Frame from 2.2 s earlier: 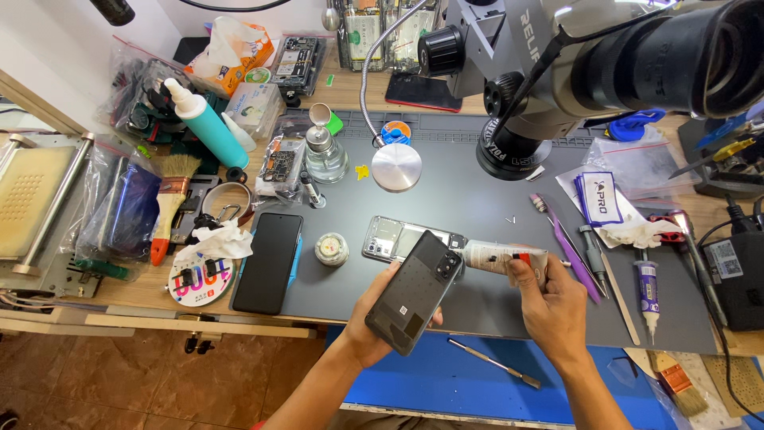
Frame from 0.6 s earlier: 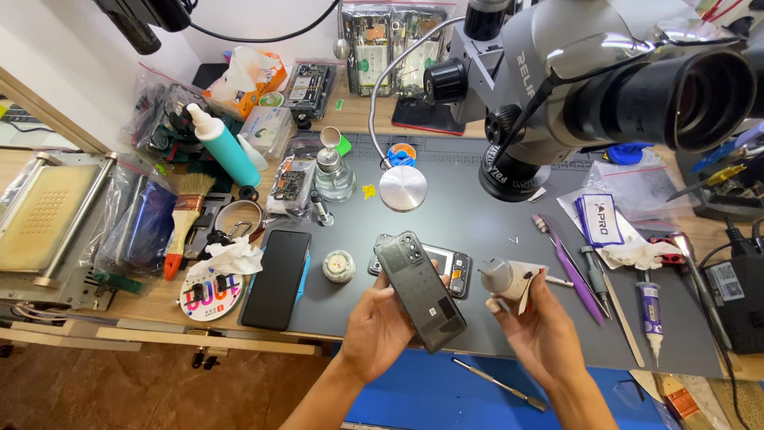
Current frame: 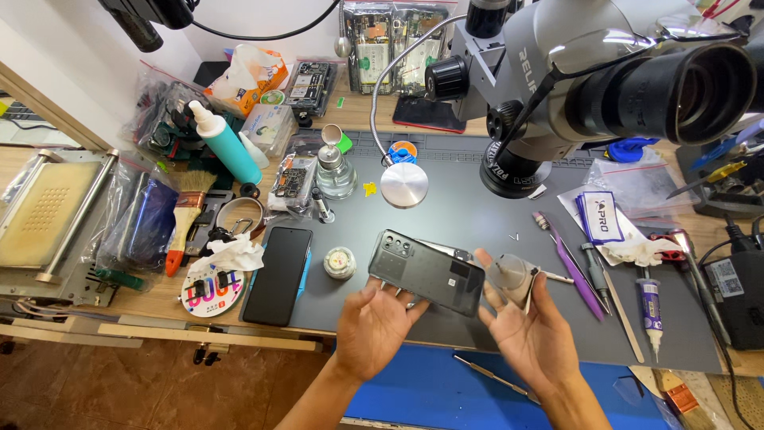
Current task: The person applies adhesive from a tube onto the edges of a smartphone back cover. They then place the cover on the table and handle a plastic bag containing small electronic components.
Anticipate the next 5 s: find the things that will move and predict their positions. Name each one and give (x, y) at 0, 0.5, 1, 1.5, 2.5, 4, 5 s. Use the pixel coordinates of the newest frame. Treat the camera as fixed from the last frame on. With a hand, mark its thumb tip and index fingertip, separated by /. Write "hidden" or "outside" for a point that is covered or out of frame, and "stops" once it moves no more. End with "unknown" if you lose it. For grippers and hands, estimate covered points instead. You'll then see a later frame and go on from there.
dark smartphone back cover: (426, 274) (450, 296) (457, 322) (457, 324) (454, 321) (454, 318) (452, 312)
white adhesive tube: (512, 277) (518, 272) (475, 304) (472, 303) (478, 299) (482, 297) (488, 291)
left hand: (375, 285)/(397, 261) (376, 264)/(434, 268) (391, 276)/(457, 280) (393, 278)/(461, 282) (392, 276)/(463, 281) (390, 275)/(456, 277) (386, 273)/(450, 275)
right hand: (540, 271)/(508, 265) (553, 267)/(528, 253) (493, 306)/(484, 294) (489, 305)/(482, 296) (492, 301)/(486, 292) (496, 298)/(489, 291) (505, 293)/(500, 286)

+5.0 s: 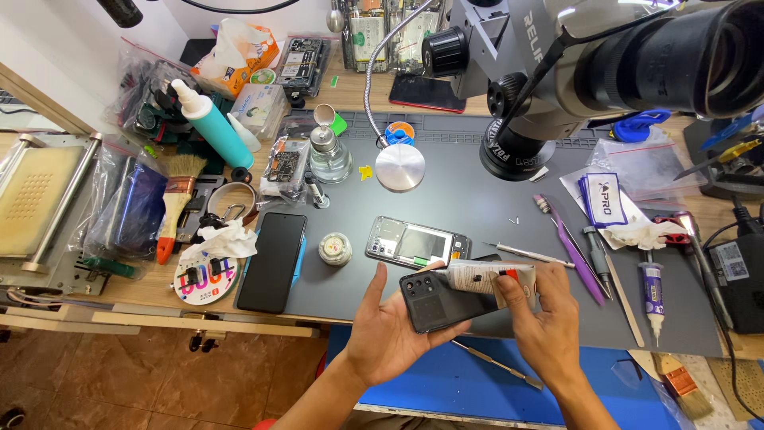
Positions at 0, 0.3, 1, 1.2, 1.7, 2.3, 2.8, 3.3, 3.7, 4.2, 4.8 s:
dark smartphone back cover: (450, 300) (450, 298) (450, 294) (451, 293) (451, 292) (451, 290) (451, 288) stops
white adhesive tube: (487, 277) (490, 276) (495, 272) (496, 272) (500, 269) (506, 265) (512, 262) (515, 260) (519, 259) (525, 256) (531, 253)
left hand: (382, 261)/(448, 261) (380, 261)/(445, 260) (378, 260)/(444, 260) (377, 259)/(443, 259) (377, 259)/(441, 259) (392, 267)/(437, 258) stops
right hand: (505, 279)/(500, 272) (506, 277)/(503, 268) (511, 272)/(510, 278) (513, 272)/(512, 280) (518, 269)/(518, 278) (523, 265)/(524, 272) (530, 261)/(526, 270) (533, 259)/(532, 267) (538, 256)/(538, 268) (541, 253)/(540, 263) (548, 250)/(545, 264)

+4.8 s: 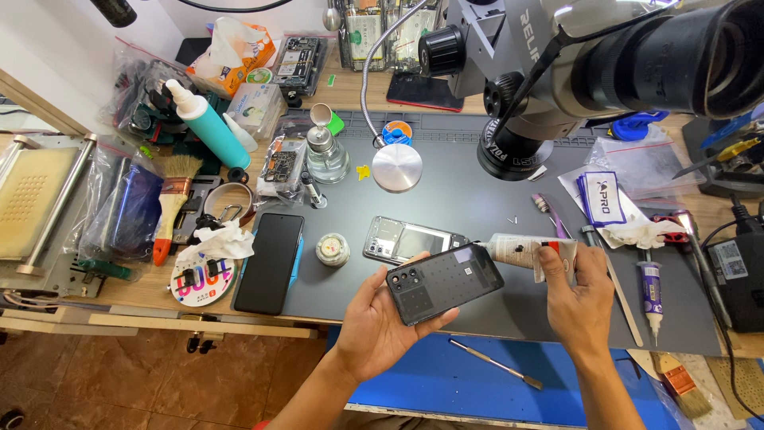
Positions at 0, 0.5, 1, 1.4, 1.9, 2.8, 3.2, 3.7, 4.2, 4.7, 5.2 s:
dark smartphone back cover: (444, 284) (443, 283) (437, 277) (457, 321) (458, 342) (456, 342) (454, 340) (452, 338) (450, 336) (448, 335) (446, 332)
white adhesive tube: (529, 252) (531, 251) (543, 252) (505, 261) (490, 277) (488, 278) (491, 277) (494, 275) (500, 273) (504, 272) (507, 269)
left hand: (385, 266)/(431, 254) (385, 266)/(429, 254) (382, 272)/(422, 249) (404, 282)/(469, 287) (431, 293)/(477, 298) (428, 294)/(472, 296) (426, 293)/(469, 292) (423, 292)/(468, 292) (423, 292)/(466, 289) (420, 290)/(464, 286) (417, 288)/(459, 283)
right hand: (546, 249)/(544, 263) (549, 249)/(547, 259) (571, 245)/(558, 240) (533, 247)/(502, 243) (512, 270)/(501, 275) (508, 270)/(503, 281) (511, 269)/(506, 278) (514, 268)/(510, 276) (518, 265)/(515, 275) (522, 263)/(520, 273) (525, 261)/(521, 269)

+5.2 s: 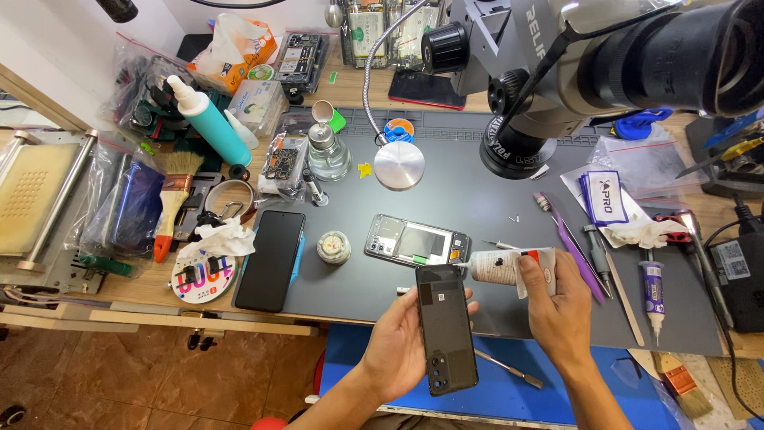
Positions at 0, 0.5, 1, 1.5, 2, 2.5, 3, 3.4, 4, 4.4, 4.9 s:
dark smartphone back cover: (446, 330) (444, 326) (439, 321) (442, 330) (444, 337) (387, 285) (346, 304) (469, 314) (539, 256) stops
white adhesive tube: (509, 268) (509, 268) (516, 268) (508, 265) (516, 248) (535, 236) (484, 263) (585, 239) (558, 259) (520, 275) (492, 288)
small white tube cap: (403, 290) (403, 290) (403, 290) (403, 290) (403, 290) (403, 290) (403, 290) (404, 291) (406, 292) (405, 263) (403, 272)
left hand: (418, 286)/(460, 281) (417, 287)/(457, 279) (408, 280)/(449, 271) (418, 282)/(465, 282) (423, 284)/(476, 294) (343, 254)/(400, 241) (348, 260)/(359, 234) (481, 275)/(473, 248) (407, 295)/(400, 284) (408, 269)/(411, 261) (400, 273)/(409, 270)
right hand: (526, 260)/(522, 267) (525, 260)/(526, 274) (542, 255)/(528, 269) (545, 250)/(529, 250) (553, 247)/(520, 243) (562, 247)/(540, 228) (512, 261)/(488, 259) (621, 250)/(586, 231) (604, 271)/(579, 232) (539, 283)/(521, 250) (509, 295)/(495, 265)

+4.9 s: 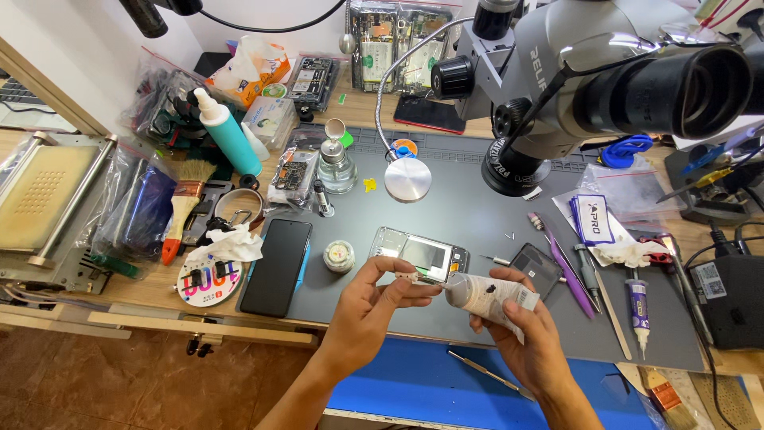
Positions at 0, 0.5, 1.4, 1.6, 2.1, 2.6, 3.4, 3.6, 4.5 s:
white adhesive tube: (489, 297) (491, 299) (492, 298) (492, 297) (492, 298) (492, 299) (480, 301) (478, 301) (487, 320)
small white tube cap: (408, 277) (417, 285) (416, 286) (416, 286) (417, 286) (418, 286) (432, 297) (428, 296) (434, 310)
left hand: (406, 278)/(414, 276) (413, 287)/(425, 283) (414, 288)/(425, 283) (414, 290)/(426, 283) (413, 289)/(425, 284) (414, 289)/(426, 284) (426, 304)/(435, 294) (417, 296)/(432, 288) (424, 310)/(430, 312)
right hand: (506, 304)/(492, 276) (505, 305)/(493, 278) (506, 306)/(495, 277) (506, 305)/(497, 277) (506, 306)/(495, 278) (506, 308)/(495, 277) (488, 316)/(492, 283) (488, 315)/(491, 283) (493, 329)/(490, 305)

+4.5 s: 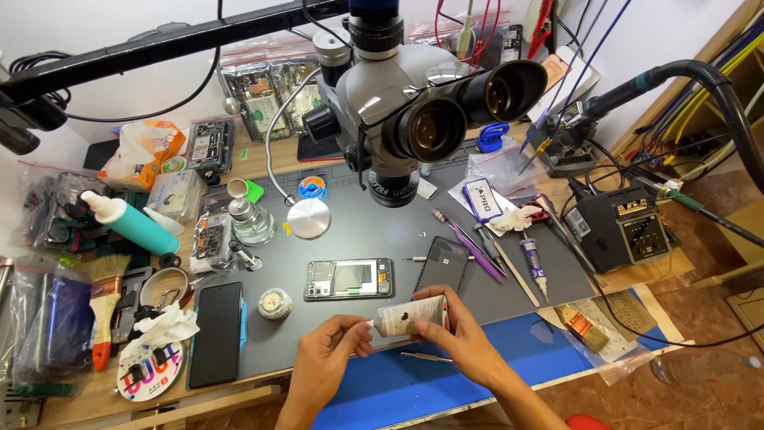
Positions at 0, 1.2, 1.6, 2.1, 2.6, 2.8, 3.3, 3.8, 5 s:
white adhesive tube: (411, 318) (444, 296) (469, 288) (398, 229) (383, 222) stops
small white tube cap: (369, 324) (395, 291) (422, 276) (370, 225) (350, 208) stops
left hand: (363, 326)/(370, 326) (332, 309)/(329, 293) (334, 309)/(332, 294) (327, 306)/(322, 292) (322, 299)/(320, 287) (322, 299)/(322, 287) (323, 302)/(320, 289) stops
right hand: (420, 322)/(416, 303) (468, 300)/(453, 280) (497, 296)/(481, 272) (407, 216)/(422, 213) (450, 241)/(459, 221) (509, 264)/(513, 248) (535, 278)/(537, 260) (535, 284)/(538, 265) (538, 284)/(533, 271)

